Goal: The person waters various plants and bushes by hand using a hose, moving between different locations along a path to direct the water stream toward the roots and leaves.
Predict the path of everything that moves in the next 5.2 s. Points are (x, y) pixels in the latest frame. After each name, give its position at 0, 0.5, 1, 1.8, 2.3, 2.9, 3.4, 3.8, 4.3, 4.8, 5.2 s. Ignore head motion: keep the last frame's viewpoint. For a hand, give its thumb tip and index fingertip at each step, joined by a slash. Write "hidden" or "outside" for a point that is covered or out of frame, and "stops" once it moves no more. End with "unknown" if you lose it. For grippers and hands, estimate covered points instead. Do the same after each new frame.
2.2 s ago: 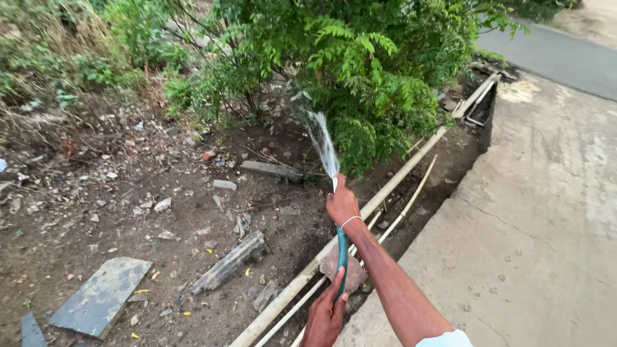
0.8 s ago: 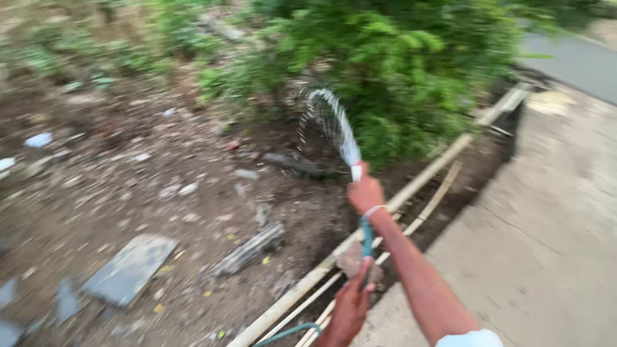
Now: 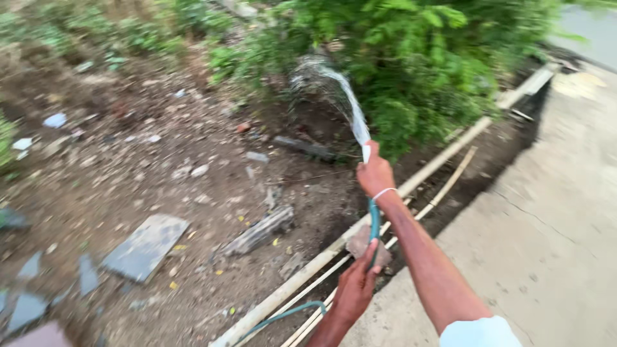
green garden hose: (375, 222) (410, 241) (414, 246) (426, 244) (428, 241) (418, 246) (416, 246) (407, 246) (395, 245) (390, 230) (388, 233)
left hand: (377, 268)/(373, 240) (401, 284)/(405, 256) (409, 287)/(410, 263) (424, 280)/(425, 255) (425, 280)/(426, 255) (415, 286)/(414, 260) (412, 286)/(412, 261) (405, 286)/(406, 260) (402, 273)/(405, 252) unknown
right hand: (362, 164)/(371, 142) (412, 187)/(425, 169) (415, 194)/(426, 176) (423, 194)/(434, 176) (424, 195)/(435, 176) (413, 194)/(422, 175) (412, 198)/(421, 179) (393, 191)/(396, 188) (407, 191)/(419, 173) (389, 177)/(397, 159) (378, 186)/(385, 174)

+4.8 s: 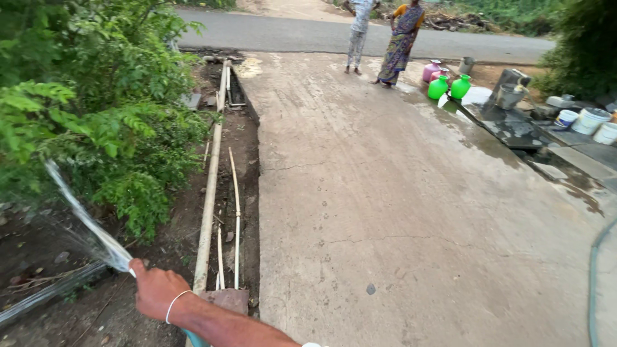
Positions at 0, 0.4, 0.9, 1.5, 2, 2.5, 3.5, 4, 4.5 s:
green garden hose: (196, 338) (203, 331) (174, 344) (235, 308) (242, 309) (236, 310) (279, 270) (280, 239) (272, 237)
right hand: (143, 294)/(137, 267) (152, 298)/(150, 277) (104, 311)/(86, 287) (201, 262)/(195, 241) (207, 267)/(200, 244) (200, 269)/(192, 246) (253, 232)/(249, 212) (252, 210)/(246, 195) (242, 211)/(236, 194)

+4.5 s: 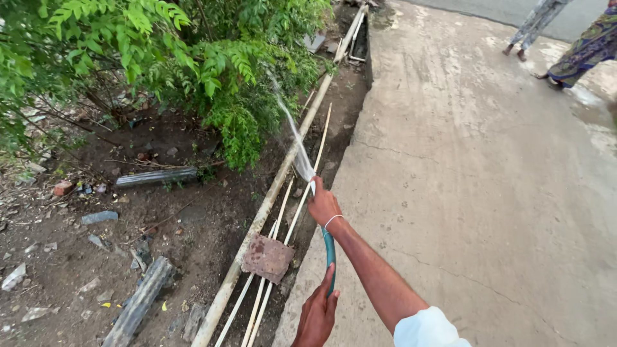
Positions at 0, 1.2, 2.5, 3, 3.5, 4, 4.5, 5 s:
green garden hose: (330, 248) (331, 239) (324, 226) (293, 219) (261, 224) (245, 226) (250, 229) (259, 232)
left hand: (335, 292)/(330, 265) (333, 277)/(328, 255) (331, 264)/(324, 240) (305, 257)/(294, 232) (281, 258)/(266, 237) (269, 259)/(250, 239) (273, 262)/(254, 242) (280, 267)/(263, 245)
right hand: (313, 200)/(314, 179) (317, 190)/(320, 169) (305, 178)/(306, 158) (266, 172)/(263, 150) (224, 182)/(217, 161) (201, 186)/(193, 164) (209, 188)/(200, 167) (222, 192)/(215, 173)

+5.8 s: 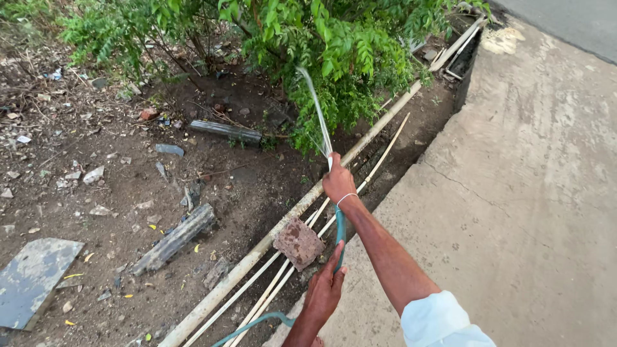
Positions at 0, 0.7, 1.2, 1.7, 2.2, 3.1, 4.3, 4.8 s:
green garden hose: (341, 227) (344, 229) (378, 238) (378, 237) (349, 231) (343, 233) (333, 229) (315, 215)
left hand: (346, 268)/(340, 240) (348, 270)/(343, 243) (373, 279)/(374, 251) (374, 278)/(375, 249) (351, 273)/(348, 245) (347, 274)/(342, 246) (340, 269)/(333, 242) (325, 256)/(316, 230)
right hand: (328, 175)/(332, 155) (330, 179)/(334, 159) (377, 188)/(386, 169) (374, 186)/(383, 167) (337, 179)/(343, 158) (329, 183)/(332, 160) (316, 178)/(318, 158) (293, 162)/(294, 138)

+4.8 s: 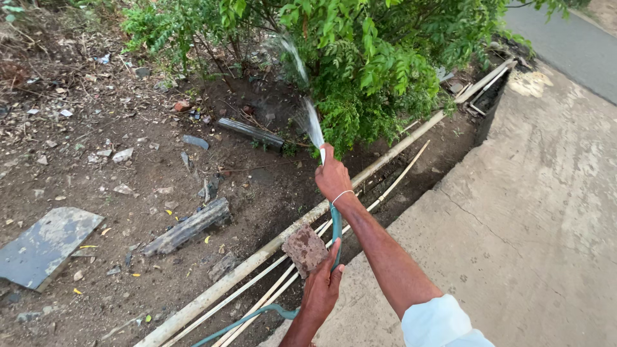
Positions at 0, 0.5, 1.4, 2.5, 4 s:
green garden hose: (336, 225) (335, 228) (321, 239) (318, 240) (320, 251)
left hand: (342, 267)/(337, 239) (341, 269)/(335, 242) (332, 278)/(323, 252) (330, 279)/(320, 252) (334, 289)/(323, 263)
right hand: (321, 169)/(325, 147) (317, 176)/(321, 155) (297, 189)/(297, 169) (295, 190)/(296, 169) (296, 204)/(297, 186)

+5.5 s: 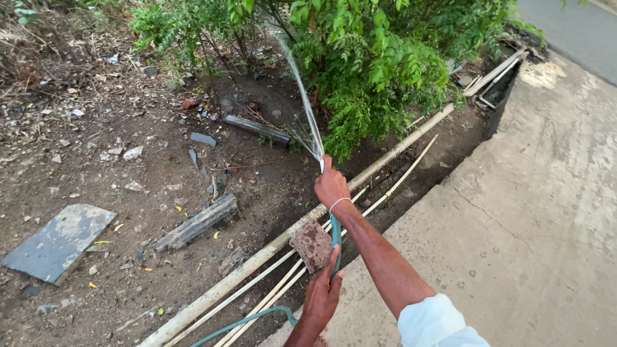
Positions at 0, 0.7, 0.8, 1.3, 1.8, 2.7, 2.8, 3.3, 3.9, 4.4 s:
green garden hose: (335, 230) (331, 234) (331, 235) (330, 234) (353, 234) (360, 241) (360, 241) (362, 246) (374, 250) (364, 259)
left hand: (342, 272)/(335, 245) (339, 276)/(331, 250) (339, 276)/(331, 250) (338, 275)/(331, 251) (352, 276)/(349, 248) (357, 282)/(357, 255) (357, 282)/(357, 255) (354, 289)/(355, 262) (362, 290)/(366, 264) (358, 300)/(360, 271)
right hand: (321, 177)/(324, 157) (314, 185)/(317, 164) (313, 186)/(316, 165) (312, 185)/(315, 164) (346, 182)/(353, 161) (355, 192)/(365, 173) (357, 192)/(366, 172) (364, 198)/(376, 179) (379, 200)/(395, 181) (366, 213)/(376, 197)

